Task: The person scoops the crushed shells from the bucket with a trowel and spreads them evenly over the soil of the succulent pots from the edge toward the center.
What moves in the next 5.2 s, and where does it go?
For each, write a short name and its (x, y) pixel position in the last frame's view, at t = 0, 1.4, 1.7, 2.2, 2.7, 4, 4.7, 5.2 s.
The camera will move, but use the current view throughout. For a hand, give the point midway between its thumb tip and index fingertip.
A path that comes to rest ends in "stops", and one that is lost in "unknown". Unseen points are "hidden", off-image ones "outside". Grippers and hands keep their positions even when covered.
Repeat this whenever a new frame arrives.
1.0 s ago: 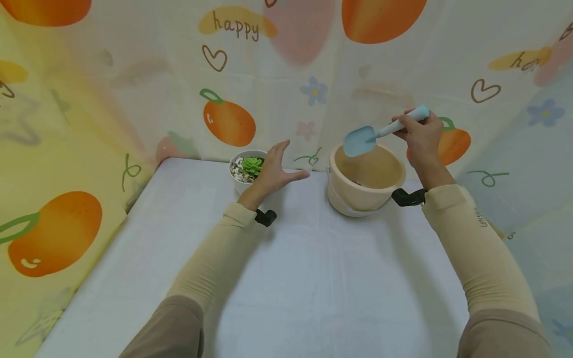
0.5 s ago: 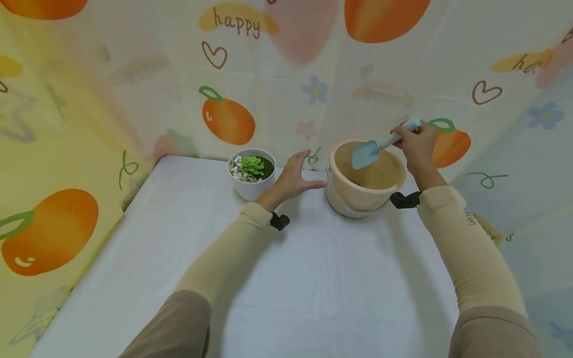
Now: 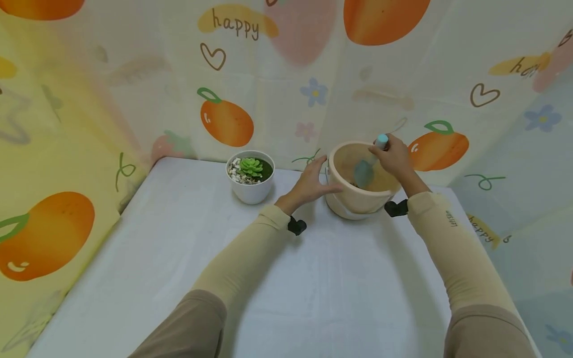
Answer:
light blue trowel: (372, 160) (366, 168) (362, 167) (364, 168) (370, 166) (388, 159) stops
scoop of crushed shells: hidden hidden hidden hidden (350, 176) (362, 162) stops
right hand: (366, 147) (360, 157) (357, 156) (362, 155) (377, 148) (408, 144) stops

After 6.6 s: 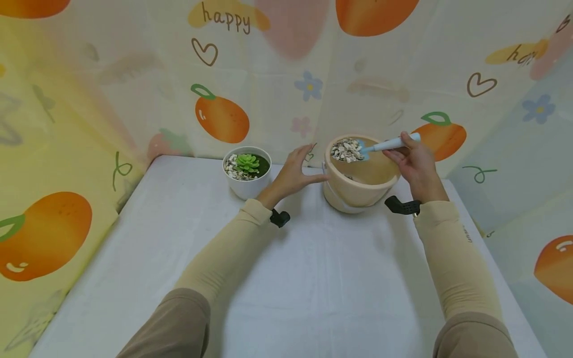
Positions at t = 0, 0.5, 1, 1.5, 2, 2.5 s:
light blue trowel: (373, 148) (360, 147) (347, 145) (331, 143) (315, 140) (297, 141)
scoop of crushed shells: (346, 150) (334, 149) (320, 148) (305, 146) (288, 143) (271, 145)
left hand: (315, 161) (303, 158) (288, 154) (270, 149) (248, 147) (236, 151)
right hand: (396, 133) (383, 132) (368, 131) (352, 130) (336, 127) (315, 128)

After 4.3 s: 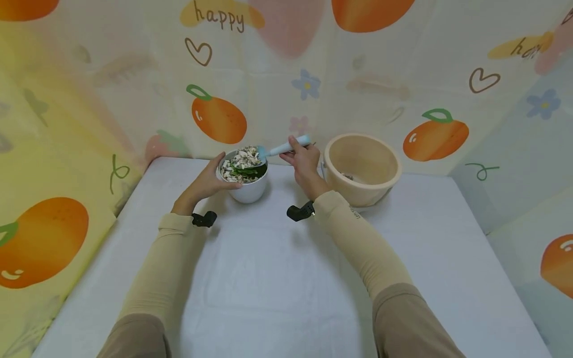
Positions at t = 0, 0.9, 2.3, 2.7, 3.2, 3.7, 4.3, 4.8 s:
light blue trowel: (271, 151) (268, 153) (266, 154) (266, 154) (266, 154) (264, 153) stops
right hand: (286, 139) (280, 141) (278, 140) (280, 141) (278, 143) (275, 141) (274, 143) (269, 144)

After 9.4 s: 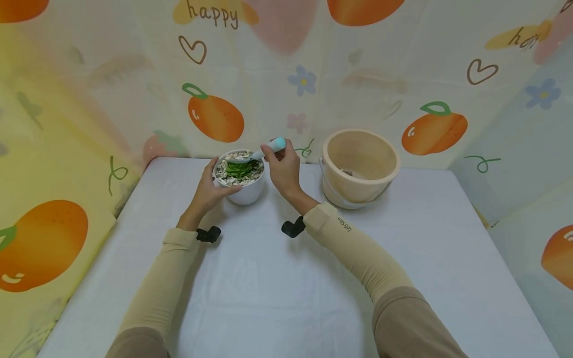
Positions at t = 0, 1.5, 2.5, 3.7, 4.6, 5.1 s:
light blue trowel: (256, 155) (255, 154) (255, 149) (259, 143) (251, 150) (246, 149)
right hand: (261, 145) (257, 146) (257, 140) (264, 131) (250, 139) (246, 136)

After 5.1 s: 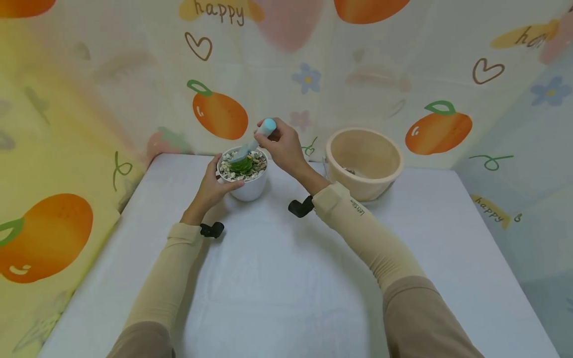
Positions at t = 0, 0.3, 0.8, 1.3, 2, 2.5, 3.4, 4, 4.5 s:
light blue trowel: (251, 146) (248, 144) (266, 139) (281, 142) (308, 133) (333, 127) (377, 122) (376, 137) (366, 149)
right hand: (250, 133) (246, 138) (269, 131) (287, 130) (317, 121) (345, 110) (386, 105) (383, 119) (372, 133)

